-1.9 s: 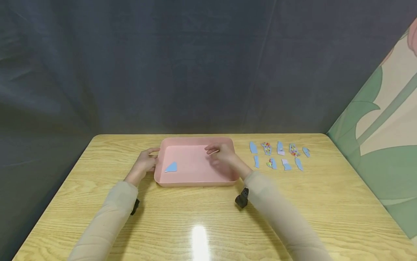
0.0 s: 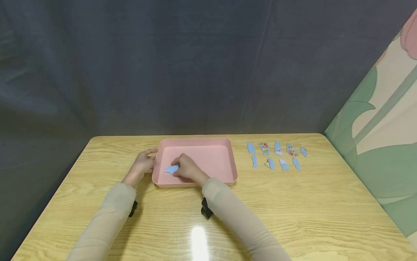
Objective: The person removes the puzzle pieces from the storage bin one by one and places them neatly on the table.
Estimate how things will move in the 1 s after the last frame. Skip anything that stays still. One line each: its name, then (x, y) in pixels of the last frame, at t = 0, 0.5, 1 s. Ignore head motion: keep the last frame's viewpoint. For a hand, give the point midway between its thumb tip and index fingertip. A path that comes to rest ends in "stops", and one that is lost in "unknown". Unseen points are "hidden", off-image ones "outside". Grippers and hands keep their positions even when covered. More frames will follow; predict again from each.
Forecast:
light blue triangular puzzle piece: (172, 170) (179, 168) (207, 155)
right hand: (176, 170) (185, 167) (212, 151)

